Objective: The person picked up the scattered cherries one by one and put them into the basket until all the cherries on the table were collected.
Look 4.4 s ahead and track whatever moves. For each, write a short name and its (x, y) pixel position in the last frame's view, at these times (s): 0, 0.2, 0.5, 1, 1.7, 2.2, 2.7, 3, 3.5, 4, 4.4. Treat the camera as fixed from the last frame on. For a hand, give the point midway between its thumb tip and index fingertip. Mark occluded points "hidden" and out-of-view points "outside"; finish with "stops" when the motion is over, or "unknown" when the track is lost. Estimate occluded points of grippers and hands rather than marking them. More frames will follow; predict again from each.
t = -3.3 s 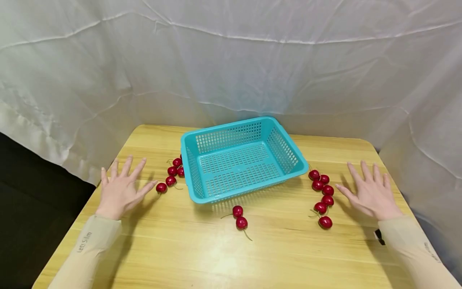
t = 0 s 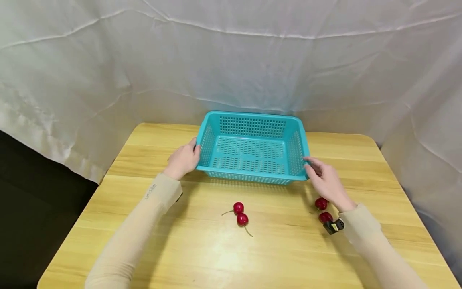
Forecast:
red cherry: hidden hidden (327, 198) (327, 198) (327, 198) (327, 198) (327, 198) (328, 198) (329, 195) (324, 171) (313, 148)
left hand: (200, 141) (200, 140) (198, 129) (205, 132) (204, 135) stops
right hand: (305, 161) (305, 162) (323, 161) (337, 181) (328, 189) (327, 194) (325, 198) (325, 198) (325, 196) (322, 173) (311, 150)

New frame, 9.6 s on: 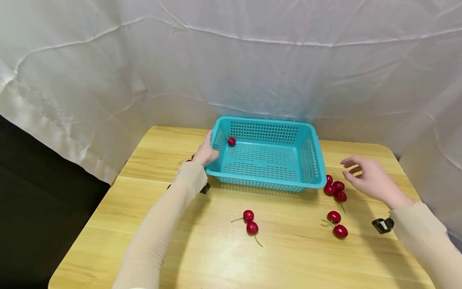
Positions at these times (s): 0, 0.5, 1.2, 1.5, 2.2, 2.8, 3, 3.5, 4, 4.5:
red cherry: (340, 197) (340, 197) (337, 198) (338, 199) (338, 199) (341, 192) (341, 188) (340, 167) (323, 146) (291, 130)
right hand: (343, 169) (341, 191) (337, 201) (337, 202) (334, 202) (337, 195) (337, 191) (336, 170) (320, 148) (289, 134)

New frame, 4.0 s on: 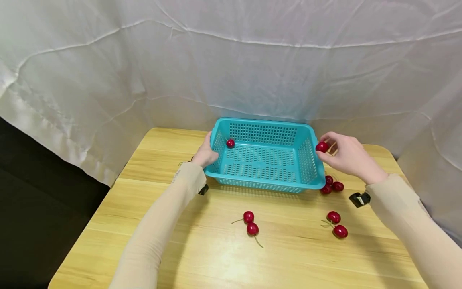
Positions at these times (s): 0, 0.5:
red cherry: (322, 147) (290, 131)
right hand: (319, 149) (288, 135)

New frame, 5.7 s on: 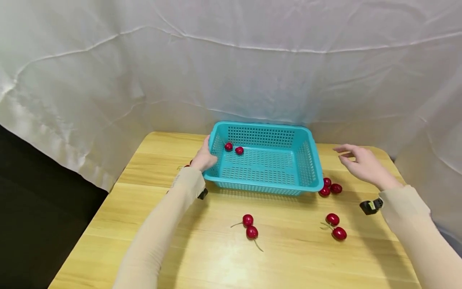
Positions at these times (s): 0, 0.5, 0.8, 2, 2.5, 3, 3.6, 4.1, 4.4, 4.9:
red cherry: (336, 189) (336, 189) (336, 189) (337, 190) (338, 193) (341, 192) (345, 184) (346, 171) (341, 161) (317, 146)
right hand: (336, 153) (344, 174) (340, 182) (332, 193) (333, 199) (337, 198) (340, 190) (340, 174) (334, 163) (311, 149)

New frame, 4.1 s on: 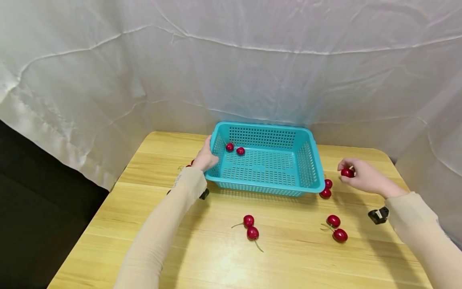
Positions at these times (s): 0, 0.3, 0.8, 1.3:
red cherry: (347, 173) (342, 162) (319, 148) (292, 135)
right hand: (341, 176) (335, 165) (313, 150) (287, 137)

